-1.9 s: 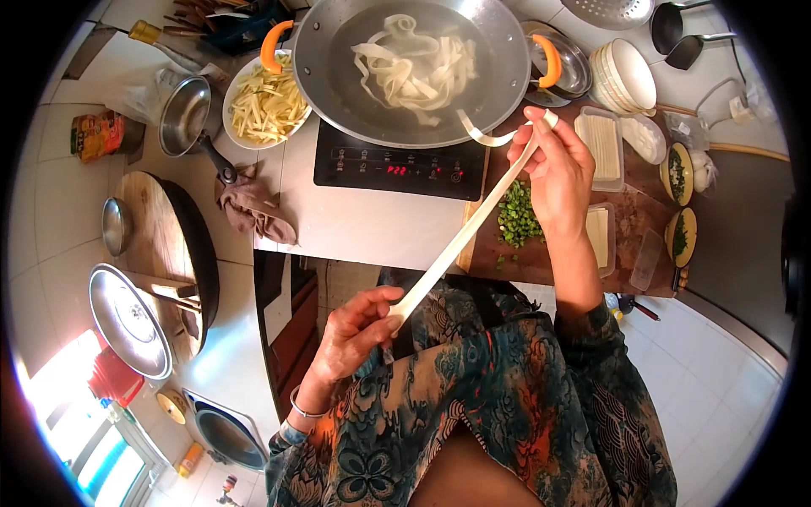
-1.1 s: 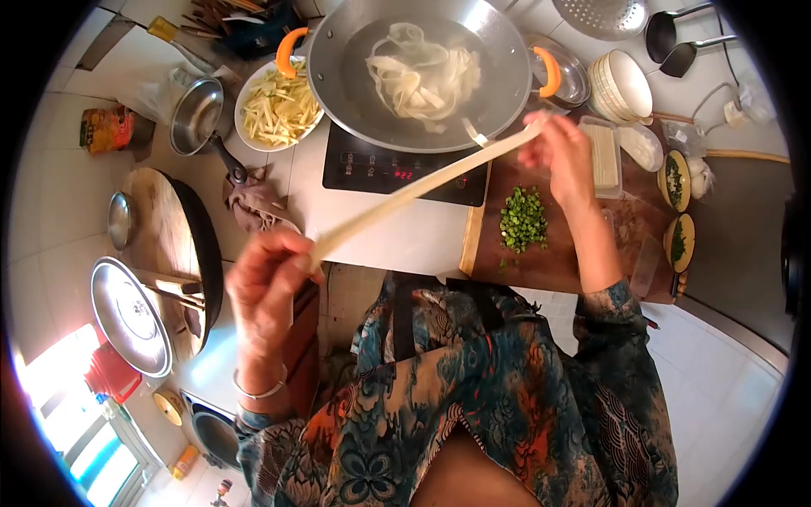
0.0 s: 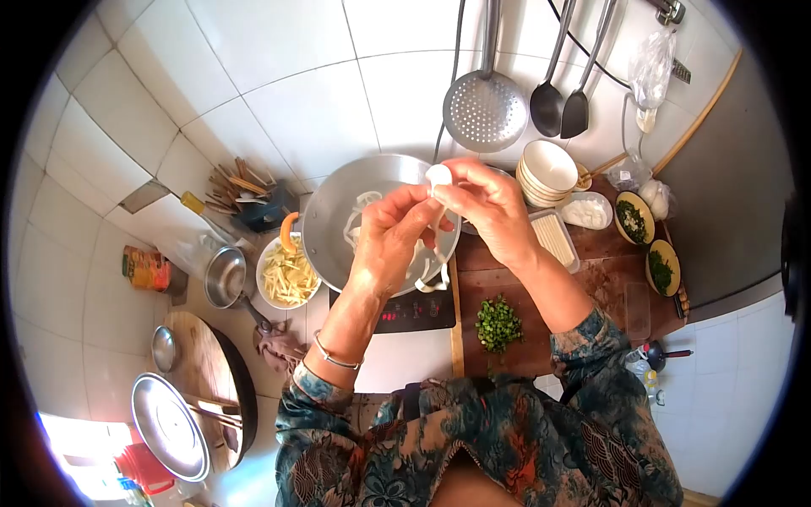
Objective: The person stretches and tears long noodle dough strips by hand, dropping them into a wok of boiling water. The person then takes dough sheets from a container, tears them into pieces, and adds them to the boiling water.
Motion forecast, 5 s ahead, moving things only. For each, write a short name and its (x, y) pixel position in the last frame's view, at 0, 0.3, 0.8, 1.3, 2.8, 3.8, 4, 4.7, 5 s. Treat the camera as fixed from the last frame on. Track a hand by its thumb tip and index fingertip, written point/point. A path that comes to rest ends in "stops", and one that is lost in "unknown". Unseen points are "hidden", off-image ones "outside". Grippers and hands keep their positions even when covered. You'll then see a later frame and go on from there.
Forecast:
pale noodle dough strip: (438, 184) (451, 200) (455, 195) (454, 232) (413, 216) (308, 179) (296, 184) (371, 220) hidden
left hand: (432, 202)/(444, 199) (448, 209)/(452, 213) (442, 220)/(443, 223) (445, 224)/(458, 216) (399, 190)/(409, 186) (156, 95)/(165, 87) (132, 99)/(138, 92) (335, 181)/(335, 180) (368, 208)/(368, 198)
right hand: (440, 188)/(435, 184) (464, 159)/(451, 158) (490, 134)/(470, 135) (457, 159)/(445, 169) (432, 208)/(406, 212) (433, 268)/(419, 268) (433, 268)/(419, 268) (418, 196)/(414, 182) (576, 274)/(574, 269)

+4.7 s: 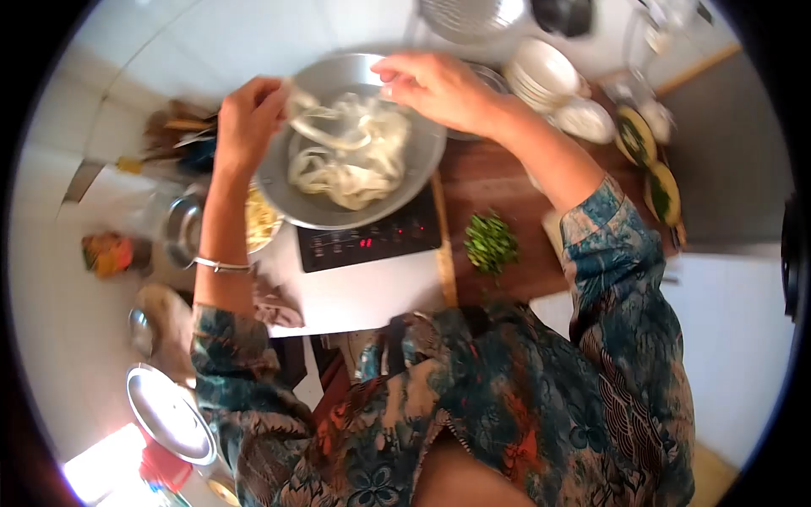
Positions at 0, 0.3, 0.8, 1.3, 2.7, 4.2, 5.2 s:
pale noodle dough strip: hidden hidden hidden hidden (551, 219) (513, 207) (413, 228)
left hand: (282, 89)/(283, 88) (328, 116)/(327, 103) (501, 242)/(505, 222) (497, 220)/(499, 212) (545, 237)/(545, 244) (507, 228)/(507, 233) (401, 249)/(408, 256)
right hand: (393, 91)/(386, 75) (582, 188)/(578, 182) (548, 232)/(543, 217) (516, 235)/(515, 228) (569, 199)/(554, 198) (537, 183)/(527, 178) (406, 235)/(393, 238)

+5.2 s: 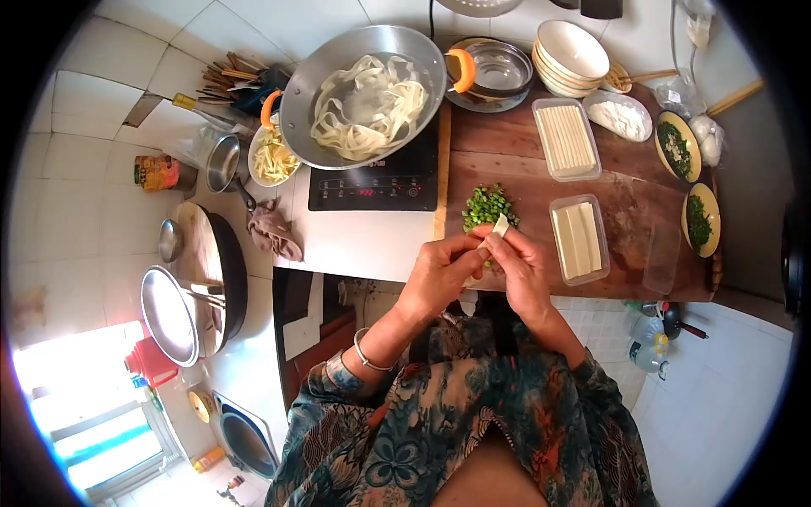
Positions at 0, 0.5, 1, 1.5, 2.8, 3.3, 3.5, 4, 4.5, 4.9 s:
pale noodle dough strip: (498, 229) (382, 215) (320, 234) (293, 218) (333, 185) (356, 177) (355, 181) (342, 207) (348, 226) (339, 229)
left hand: (484, 249)/(487, 256) (369, 237)/(376, 245) (328, 255)/(336, 260) (289, 208)/(303, 197) (309, 248)/(320, 245) (306, 269)/(311, 268) (306, 270)/(309, 274) (332, 247)/(341, 236) (337, 274)/(347, 269) (302, 315)/(305, 307)
right hand: (492, 236)/(475, 237) (389, 192)/(388, 184) (398, 118)/(401, 112) (296, 118)/(298, 116) (357, 95)/(359, 95) (423, 58)/(423, 57) (431, 47)/(432, 48) (379, 132)/(381, 133) (344, 197)/(341, 199) (369, 144)/(364, 144)

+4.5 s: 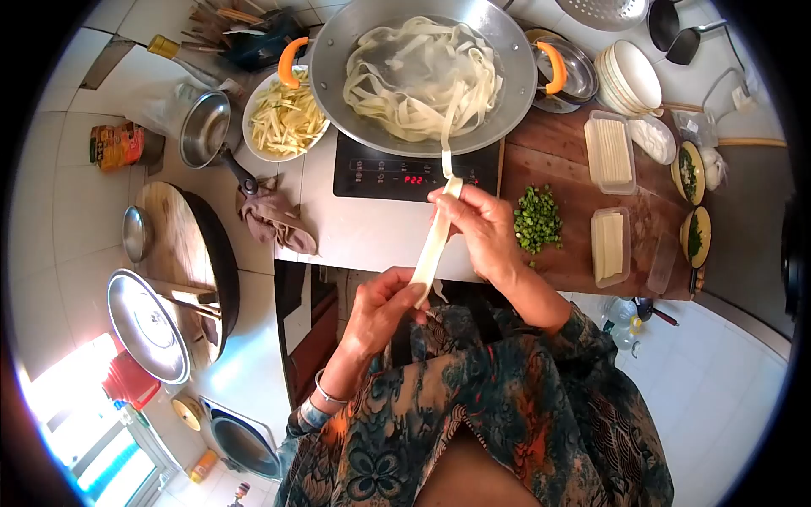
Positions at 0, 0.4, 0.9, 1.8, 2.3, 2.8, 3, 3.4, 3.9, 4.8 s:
pale noodle dough strip: (438, 232) (428, 236) (415, 216) (401, 188) (367, 209) (414, 217) (464, 212) (518, 215) (530, 203) (539, 175)
left hand: (420, 288)/(427, 280) (361, 333)/(361, 321) (314, 343)/(312, 339) (292, 342)/(292, 341) (330, 292)/(334, 273) (402, 253)/(393, 208) (472, 251)/(480, 202) (507, 235)/(511, 225) (479, 228)/(477, 224) (438, 206)/(442, 188)
right hand: (444, 199)/(432, 198) (484, 140)/(471, 137) (523, 78)/(514, 75) (510, 30)/(515, 30) (453, 125)/(442, 121) (439, 263)/(430, 244) (481, 238)/(480, 215) (531, 212)/(519, 198) (627, 160)/(590, 141) (666, 146)/(656, 125)

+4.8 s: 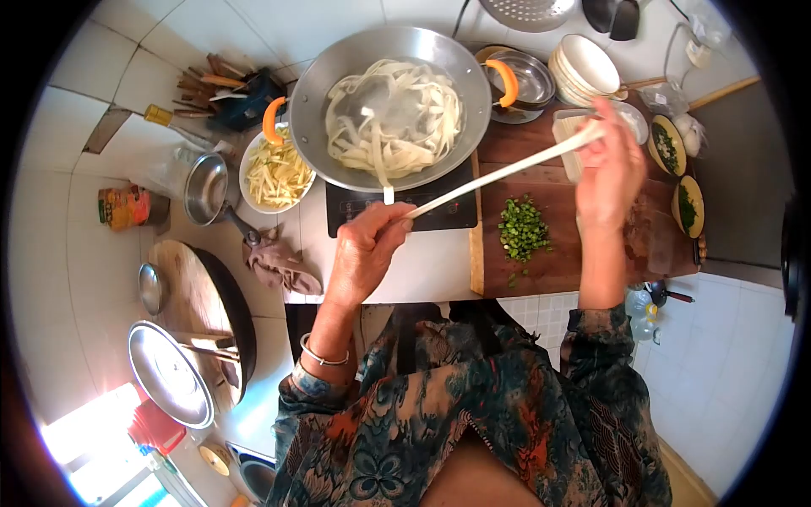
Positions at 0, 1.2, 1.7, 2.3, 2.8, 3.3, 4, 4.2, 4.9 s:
pale noodle dough strip: (488, 179) (493, 154) (463, 182) (463, 181) (468, 199) (467, 193) (452, 124) (459, 52) (427, 77)
left hand: (408, 225)/(410, 209) (468, 182)/(473, 180) (457, 189)/(467, 189) (447, 189)/(451, 194) (464, 201)/(462, 208) (432, 201)/(433, 202) (335, 115)/(343, 114) (308, 21)/(319, 19) (396, 70)/(408, 58)
right hand: (605, 116)/(591, 100) (535, 113)/(498, 106) (514, 149)/(489, 131) (481, 173)/(477, 175) (488, 198)/(483, 200) (507, 195)/(505, 199) (596, 149)/(584, 148) (621, 139)/(602, 129) (455, 95)/(443, 82)

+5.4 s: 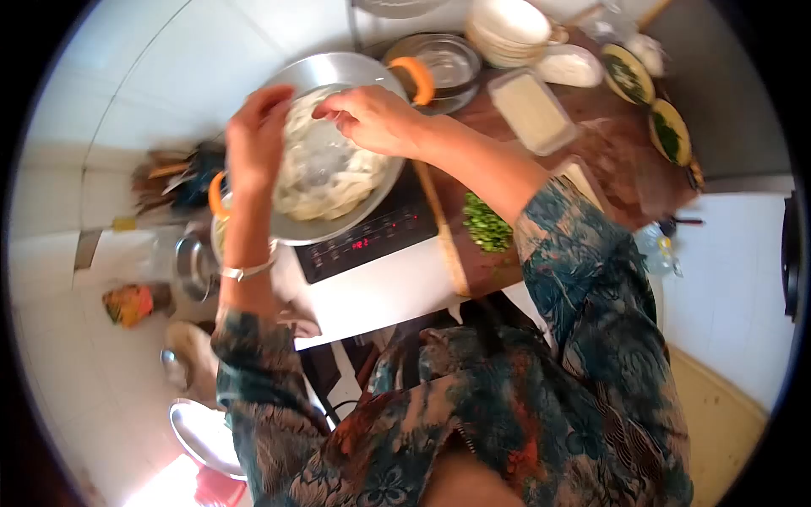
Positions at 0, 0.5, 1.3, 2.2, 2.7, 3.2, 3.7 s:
pale noodle dough strip: hidden hidden (578, 194) (600, 219) (550, 223) (438, 277) (377, 358)
left hand: (283, 104)/(287, 93) (508, 211)/(520, 197) (554, 203)/(556, 197) (596, 233)/(594, 235) (467, 277)/(461, 271) (349, 342)/(348, 339) (339, 404)/(342, 401)
right hand: (345, 121)/(329, 116) (575, 186)/(570, 173) (582, 195)/(579, 185) (611, 210)/(597, 205) (628, 175)/(616, 163) (549, 188)/(540, 176) (449, 255)/(436, 250)

